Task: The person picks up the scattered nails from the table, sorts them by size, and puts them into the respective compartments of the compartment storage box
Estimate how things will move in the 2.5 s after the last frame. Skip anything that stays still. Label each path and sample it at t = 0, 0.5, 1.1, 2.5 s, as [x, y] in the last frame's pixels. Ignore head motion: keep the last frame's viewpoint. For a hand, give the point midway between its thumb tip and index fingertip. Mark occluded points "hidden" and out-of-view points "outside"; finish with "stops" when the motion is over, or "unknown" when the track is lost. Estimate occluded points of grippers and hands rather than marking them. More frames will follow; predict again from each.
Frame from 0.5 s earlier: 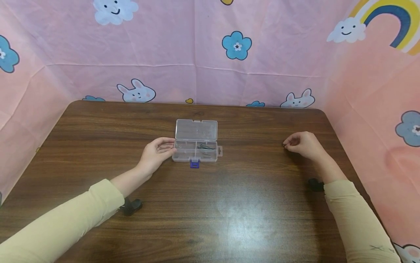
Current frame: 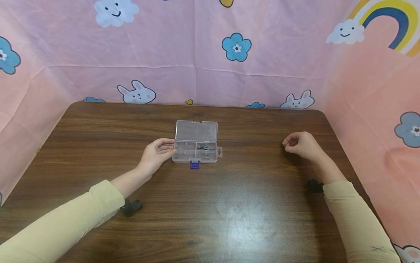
small metal nail: [283, 145] [265, 139] [237, 140] [204, 151]
right hand: [277, 146] [260, 141] [233, 140] [200, 152]

